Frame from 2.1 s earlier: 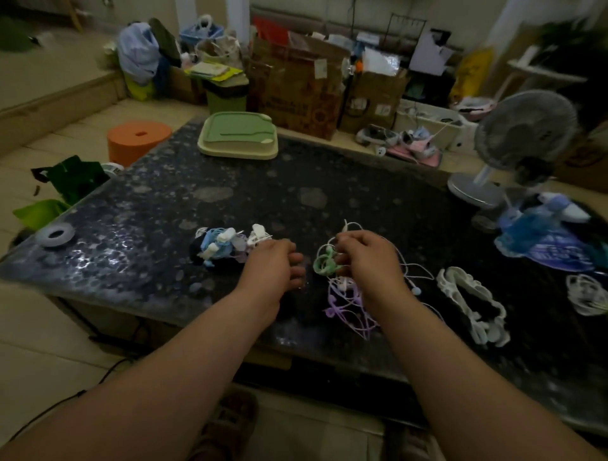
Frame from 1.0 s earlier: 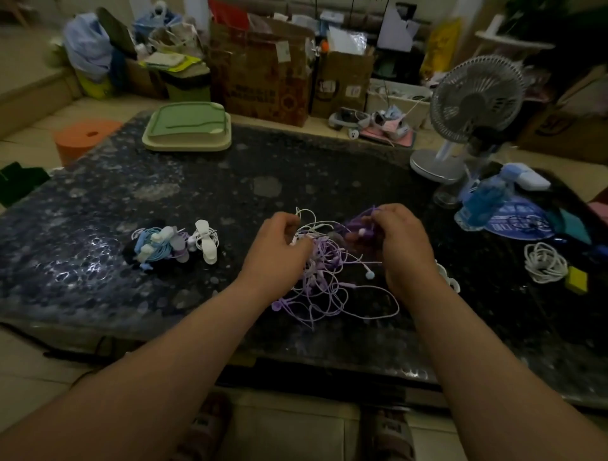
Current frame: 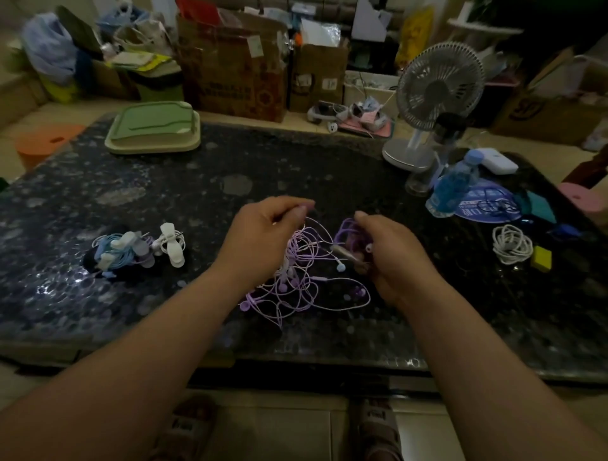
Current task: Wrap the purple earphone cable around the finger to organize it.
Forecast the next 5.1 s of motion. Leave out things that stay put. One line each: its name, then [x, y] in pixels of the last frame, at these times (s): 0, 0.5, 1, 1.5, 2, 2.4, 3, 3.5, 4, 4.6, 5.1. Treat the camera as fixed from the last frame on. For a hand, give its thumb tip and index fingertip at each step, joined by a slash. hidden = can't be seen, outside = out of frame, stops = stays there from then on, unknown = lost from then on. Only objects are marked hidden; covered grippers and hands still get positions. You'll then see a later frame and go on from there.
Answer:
dark purple earphone cable: [352, 241] [347, 243] [362, 286] [362, 309] [323, 250] [283, 242] [270, 222] [289, 226] [284, 228] [320, 242] [310, 237]
green earphone cable: [269, 273] [302, 320] stops
left hand: [299, 207]/[310, 203] [272, 174]/[294, 177] [292, 171]/[314, 174] [303, 188]/[329, 191] [310, 244]/[330, 263] [288, 223]/[292, 254] [267, 206]/[278, 220] [279, 214]/[305, 228] [264, 218]/[273, 232] [330, 247]/[325, 267] [313, 246]/[318, 247]
right hand: [356, 215]/[345, 229] [350, 220]/[340, 227] [328, 241]/[310, 243] [338, 251]/[327, 263] [387, 213]/[375, 222] [338, 317]/[332, 335] [365, 225]/[369, 294] [330, 231]/[343, 263] [369, 216]/[383, 230] [336, 237]/[340, 259] [356, 224]/[346, 234]

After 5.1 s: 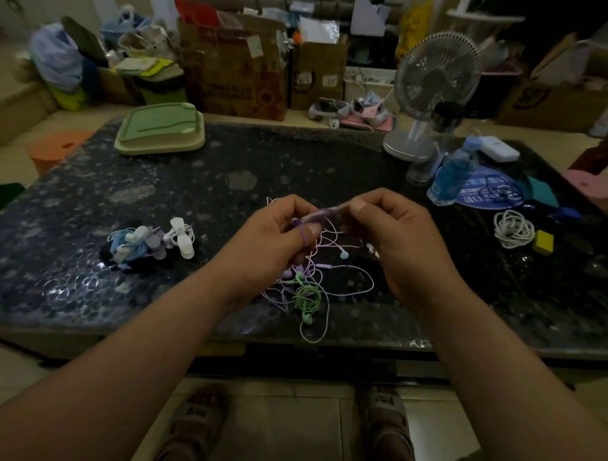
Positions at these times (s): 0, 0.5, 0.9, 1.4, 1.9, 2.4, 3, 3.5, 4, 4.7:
dark purple earphone cable: [312, 221] [303, 221] [288, 225] [306, 236] [346, 220] [342, 218] [315, 240] [330, 243] [335, 247] [308, 247]
left hand: [315, 229]/[319, 230] [286, 230]/[304, 221] [278, 209]/[292, 216] [307, 246]/[323, 237] [328, 249]/[332, 270] [312, 230]/[316, 256] [315, 240]/[326, 254] [329, 248]/[352, 221] [333, 250]/[358, 231] [306, 243]/[320, 210]
right hand: [355, 207]/[345, 217] [401, 182]/[398, 195] [318, 254]/[318, 267] [335, 236]/[342, 249] [382, 173]/[391, 197] [393, 172]/[389, 197] [335, 210]/[341, 227] [349, 194]/[347, 211] [355, 192]/[350, 209] [320, 254]/[313, 264]

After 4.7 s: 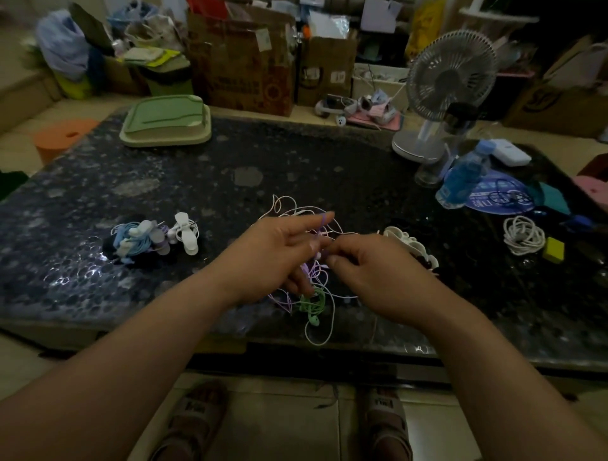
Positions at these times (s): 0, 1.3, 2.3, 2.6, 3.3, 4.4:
dark purple earphone cable: [316, 249] [333, 244] [312, 256] [334, 277] [315, 239] [344, 270]
left hand: [315, 245]/[330, 211] [325, 255]/[350, 224] [311, 268]/[330, 248] [324, 283]/[355, 258] [306, 246]/[326, 218] [332, 286]/[358, 249]
right hand: [329, 257]/[321, 266] [337, 234]/[324, 247] [323, 250]/[322, 253] [340, 231]/[336, 235] [316, 255]/[322, 265] [344, 233]/[347, 242]

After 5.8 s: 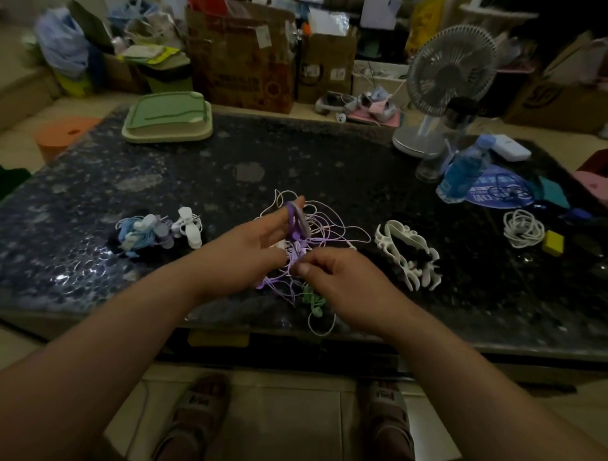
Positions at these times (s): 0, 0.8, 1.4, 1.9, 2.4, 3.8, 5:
dark purple earphone cable: [297, 223] [331, 252] [311, 232] [316, 248] [345, 282] [320, 254] [325, 254]
left hand: [282, 259]/[305, 196] [318, 279]/[346, 232] [298, 232]/[321, 210] [312, 255]/[335, 229] [333, 307]/[369, 266] [324, 272]/[329, 283] [329, 236]/[335, 254]
right hand: [299, 264]/[290, 272] [331, 248]/[325, 260] [314, 266]/[308, 279] [321, 278]/[322, 289] [347, 246]/[344, 253] [332, 242]/[331, 255] [337, 249]/[335, 256]

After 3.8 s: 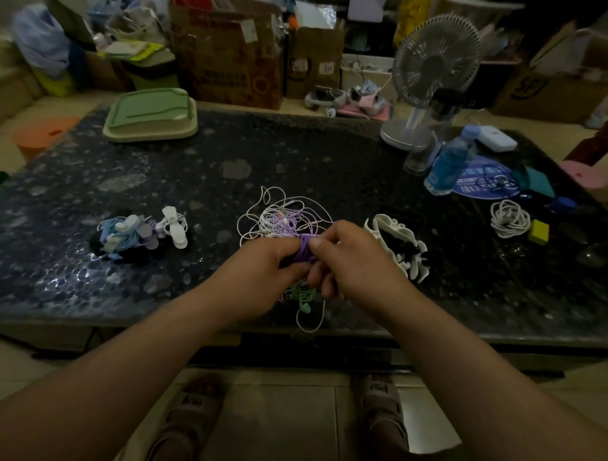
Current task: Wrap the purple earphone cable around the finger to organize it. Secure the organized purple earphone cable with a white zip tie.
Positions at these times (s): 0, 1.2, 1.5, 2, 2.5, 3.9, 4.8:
dark purple earphone cable: [304, 250] [309, 250] [311, 245] [323, 238] [332, 257] [322, 218] [342, 214]
white plastic cable tie: hidden hidden hidden hidden hidden [373, 218] [363, 238]
left hand: [309, 268]/[313, 279] [313, 232]/[319, 249] [311, 224]/[321, 243] [321, 221]/[343, 233] [333, 237]/[341, 251] [320, 199]/[330, 211] [343, 208]/[350, 223]
right hand: [316, 238]/[316, 250] [321, 245]/[320, 251] [326, 237]/[322, 244] [337, 234]/[334, 240] [341, 253]/[340, 262] [369, 208]/[367, 215] [351, 221]/[339, 230]

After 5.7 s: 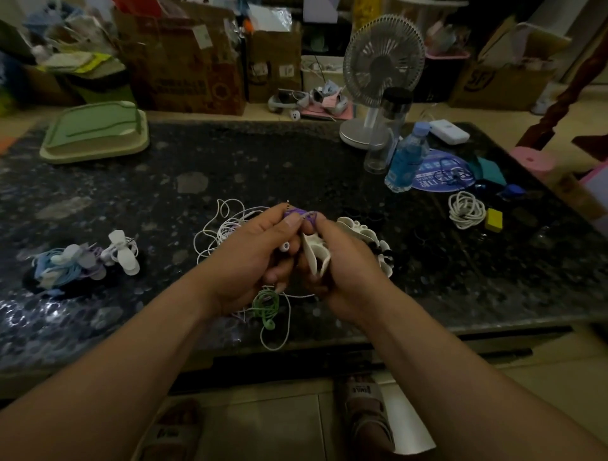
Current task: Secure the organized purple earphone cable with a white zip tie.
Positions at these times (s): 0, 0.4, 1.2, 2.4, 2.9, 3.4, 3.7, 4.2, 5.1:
dark purple earphone cable: [296, 223] [294, 230] [279, 236] [288, 245] [288, 243] [259, 232] [266, 228] [293, 259] [290, 258]
white plastic cable tie: [315, 255] [310, 249] [302, 233] [313, 240] [297, 241] [286, 235] [284, 248] [282, 261] [287, 270]
left hand: [298, 216]/[308, 231] [291, 225]/[308, 238] [294, 234]/[316, 245] [301, 240]/[315, 252] [303, 243]/[299, 247] [277, 226]/[281, 230] [282, 232]/[288, 236] [289, 239]/[296, 249] [289, 244]/[297, 246]
right hand: [309, 216]/[297, 234] [313, 222]/[302, 241] [286, 244]/[296, 230] [289, 238]/[306, 247] [299, 235]/[305, 236] [297, 227]/[281, 228] [294, 246]/[292, 239] [299, 230]/[294, 217] [317, 215]/[306, 218]

